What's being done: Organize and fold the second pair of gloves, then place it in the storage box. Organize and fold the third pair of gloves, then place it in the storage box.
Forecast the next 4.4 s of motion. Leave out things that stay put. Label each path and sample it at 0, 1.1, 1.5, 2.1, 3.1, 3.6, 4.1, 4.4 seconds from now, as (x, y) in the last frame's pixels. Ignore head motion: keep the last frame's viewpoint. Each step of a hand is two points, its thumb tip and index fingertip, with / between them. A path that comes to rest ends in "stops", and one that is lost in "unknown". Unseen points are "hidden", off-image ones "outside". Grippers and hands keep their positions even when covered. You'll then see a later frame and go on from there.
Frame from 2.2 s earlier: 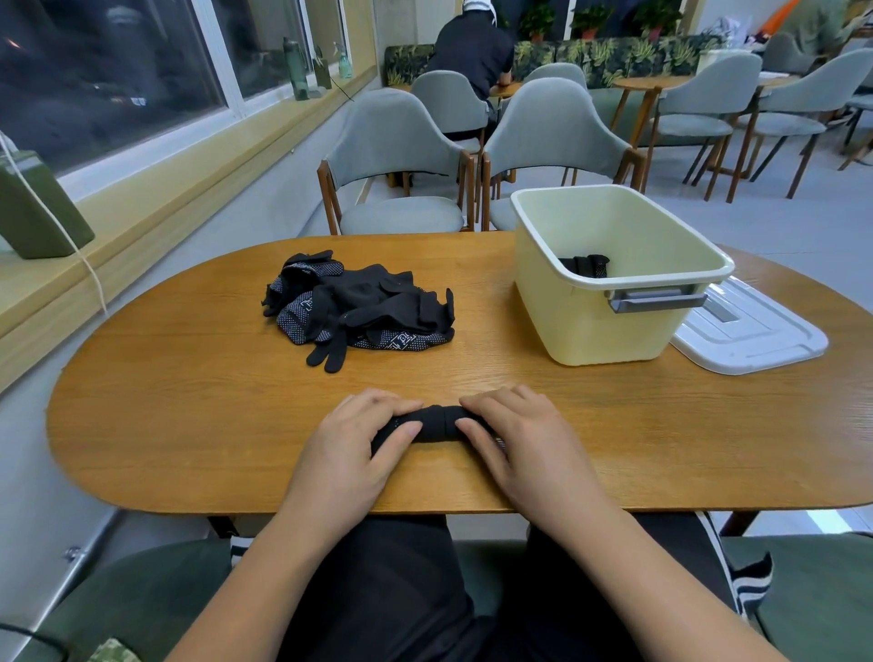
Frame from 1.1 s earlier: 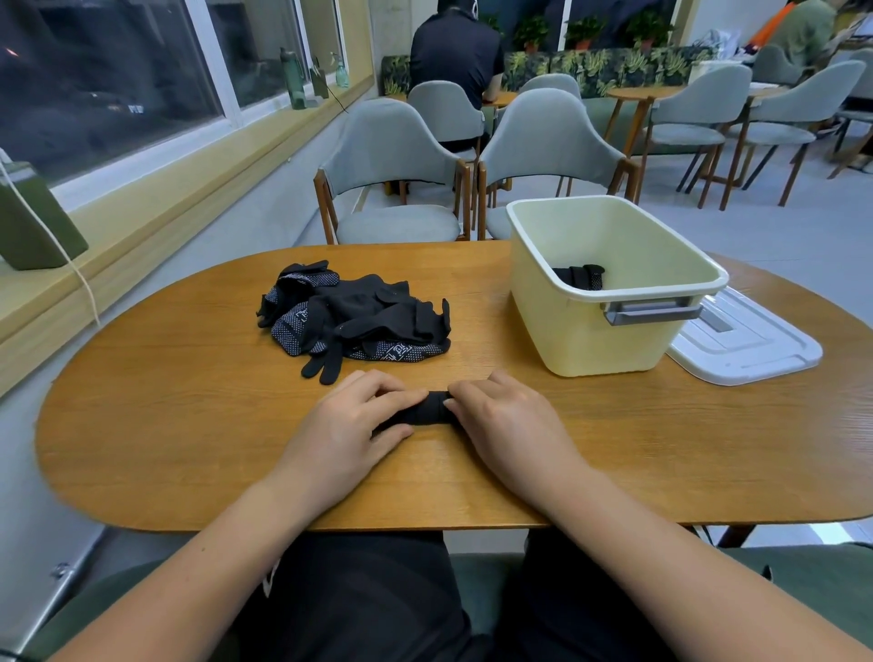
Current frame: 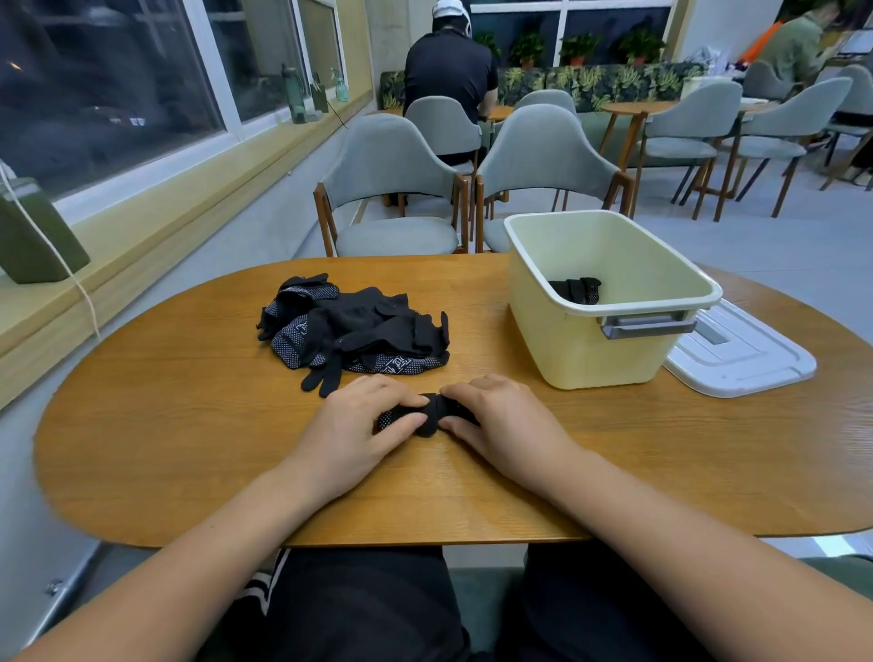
rolled pair of black gloves: (430, 414) (510, 256) (597, 227) (590, 268) (580, 276) (574, 282) stops
left hand: (418, 417)/(424, 399) (492, 266)/(497, 236) (588, 237)/(605, 195) (571, 280)/(581, 270) (581, 293)/(562, 278) (546, 225)/(537, 220) (438, 280)/(432, 277) (431, 320)/(421, 317)
right hand: (442, 415)/(441, 393) (521, 261)/(517, 242) (608, 232)/(606, 219) (601, 266)/(586, 256) (620, 209)/(609, 208) (595, 195)/(585, 199) (485, 253)/(478, 256) (458, 331)/(454, 336)

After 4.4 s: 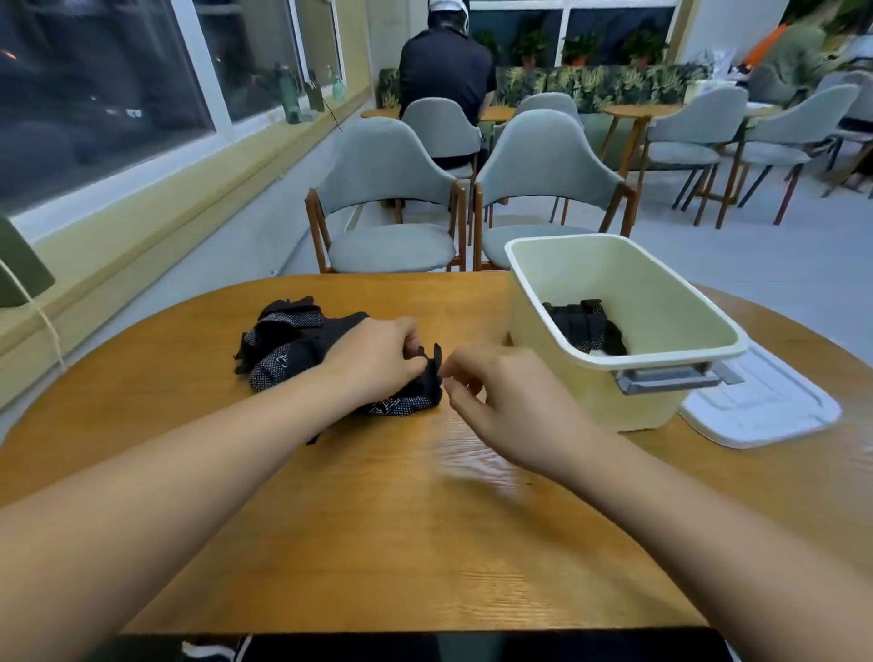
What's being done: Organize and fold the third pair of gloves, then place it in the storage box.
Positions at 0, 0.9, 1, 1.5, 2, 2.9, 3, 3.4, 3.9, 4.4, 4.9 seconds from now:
black glove with white grip dots: (348, 332) (348, 332) (383, 377) (392, 344) (437, 371) (465, 492) (465, 501) (462, 537) (451, 554) (453, 558) (456, 579)
black glove with white grip dots: hidden hidden hidden (393, 453) (393, 453) (393, 453) (393, 453) (393, 453) (393, 453) (393, 453) (427, 417)
left hand: (422, 357)/(411, 353) (422, 348)/(409, 322) (414, 334)/(412, 310) (389, 283)/(409, 271) (432, 293)/(425, 290) (470, 546)/(459, 543) (478, 552)/(461, 554) (436, 503)/(446, 494) (443, 564)/(431, 489) (415, 414)/(430, 408) (418, 364)/(458, 362)
right hand: (451, 381)/(446, 386) (462, 416)/(456, 423) (461, 415)/(458, 423) (463, 402)/(455, 430) (489, 370)/(422, 434) (493, 364)/(433, 401) (493, 366)/(449, 390) (470, 425)/(458, 415) (445, 553)/(447, 484) (447, 560)/(446, 483) (446, 570)/(445, 485)

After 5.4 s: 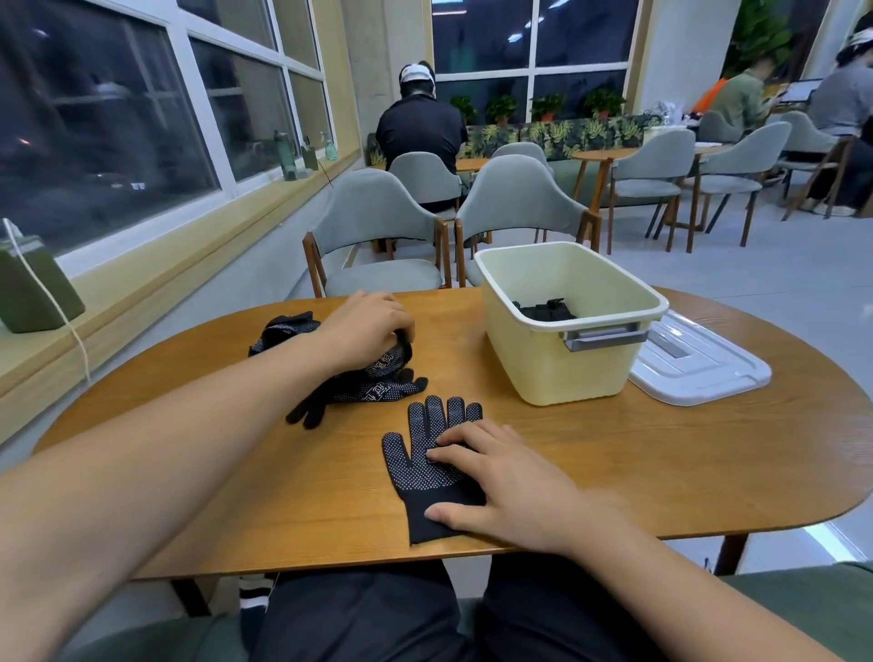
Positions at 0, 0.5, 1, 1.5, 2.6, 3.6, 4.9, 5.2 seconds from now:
black glove with white grip dots: (389, 358) (383, 300) (375, 317) (398, 375) (439, 428) (426, 458) (416, 466) (417, 465)
left hand: (397, 334)/(411, 340) (372, 260)/(382, 254) (385, 259)/(387, 255) (419, 314)/(426, 305) (455, 515)/(470, 477) (394, 430)/(398, 425) (392, 426)/(387, 429) (388, 420)/(385, 416)
right hand: (431, 506)/(430, 447) (429, 508)/(429, 448) (463, 426)/(449, 425) (458, 339)/(390, 415) (462, 325)/(432, 366) (450, 512)/(452, 486) (455, 508)/(451, 504) (458, 507)/(454, 503)

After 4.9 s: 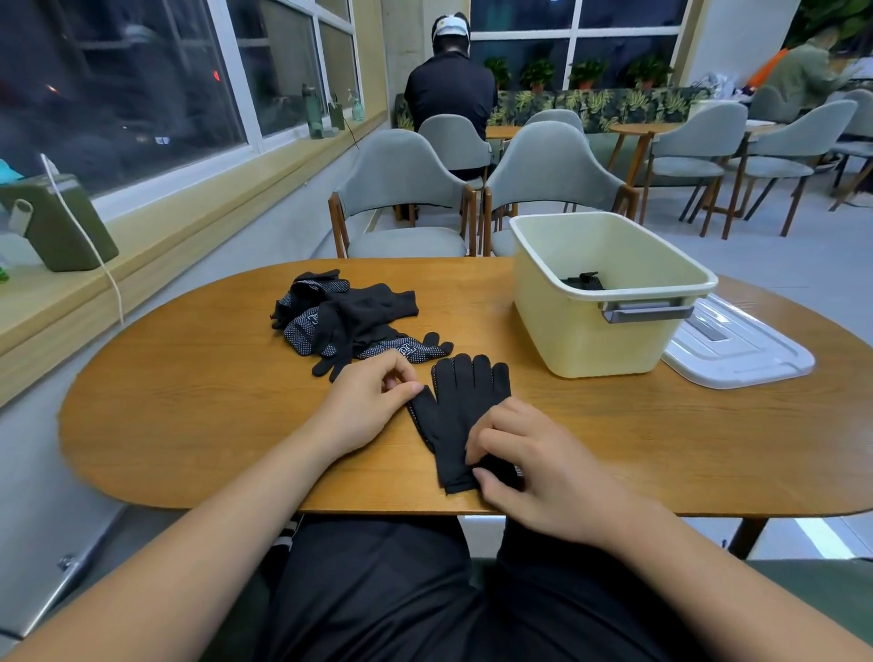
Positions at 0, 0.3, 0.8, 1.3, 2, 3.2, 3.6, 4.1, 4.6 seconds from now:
left hand: (417, 386)/(413, 388) (415, 379)/(412, 375) (410, 384)/(414, 368) (441, 358)/(441, 357) (439, 354)/(437, 353) (463, 350)/(462, 348) (503, 360)/(498, 359) (496, 365)/(490, 361) (507, 361)/(502, 360)

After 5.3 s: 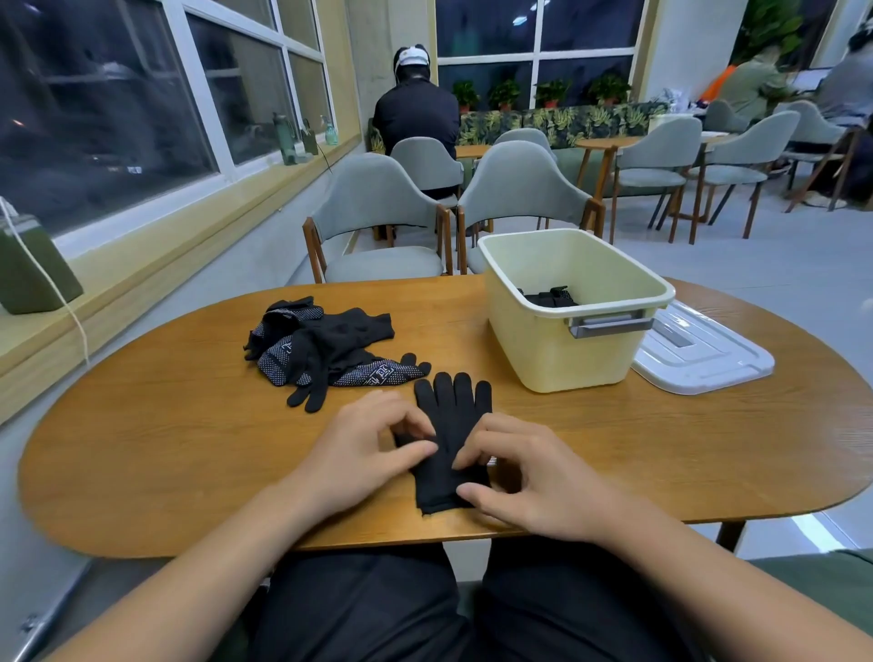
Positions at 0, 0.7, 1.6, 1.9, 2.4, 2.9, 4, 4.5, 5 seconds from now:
left hand: (430, 450)/(430, 438) (433, 480)/(442, 466) (424, 466)/(431, 466) (439, 484)/(439, 467) (427, 465)/(427, 468) (425, 453)/(432, 451) (427, 459)/(430, 455) (426, 431)/(427, 435) (426, 452)/(435, 432)
right hand: (463, 486)/(459, 471) (461, 488)/(456, 469) (474, 461)/(466, 459) (468, 478)/(465, 465) (468, 461)/(462, 456) (467, 444)/(470, 449) (456, 471)/(455, 451) (456, 440)/(459, 438) (458, 433)/(456, 431)

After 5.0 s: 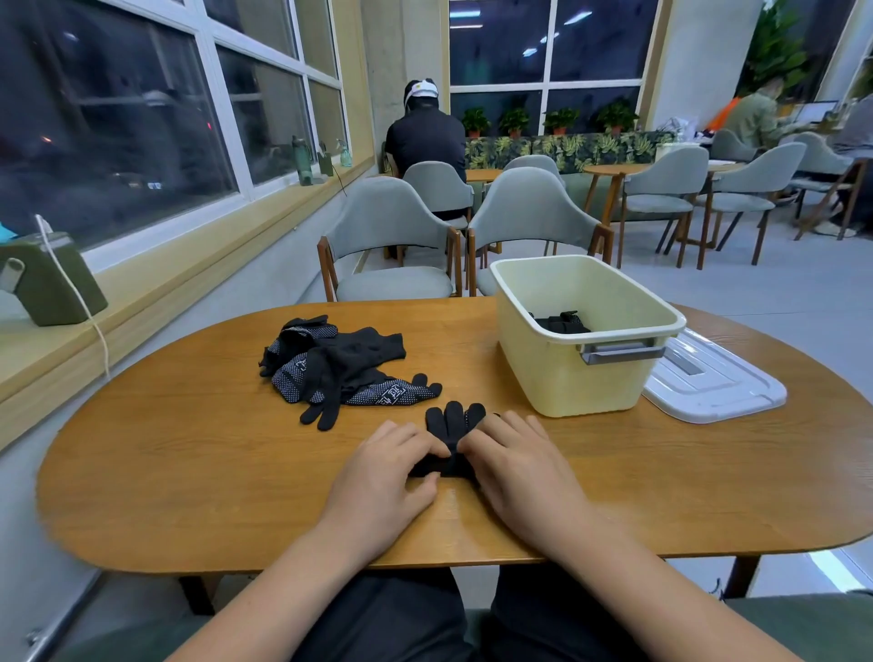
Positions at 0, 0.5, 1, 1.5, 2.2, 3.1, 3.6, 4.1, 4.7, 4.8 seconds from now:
black glove with white grip dots: (452, 448) (455, 465) (453, 453) (450, 449) (455, 456) (457, 447) (459, 453) (461, 436) stops
left hand: (437, 474)/(447, 454) (433, 485)/(440, 473) (435, 449)/(437, 457) (435, 473)/(444, 446) (442, 463)/(440, 448) (453, 459)/(448, 432) (444, 454)/(447, 433) (445, 439)/(455, 402) (456, 437)/(457, 405) (456, 437)/(458, 403)
right hand: (470, 456)/(468, 455) (475, 480)/(474, 465) (472, 448)/(478, 450) (467, 463)/(464, 451) (469, 454)/(474, 455) (475, 439)/(484, 440) (482, 464)/(486, 448) (484, 427)/(487, 431) (480, 445)/(474, 418) (479, 443)/(474, 418)

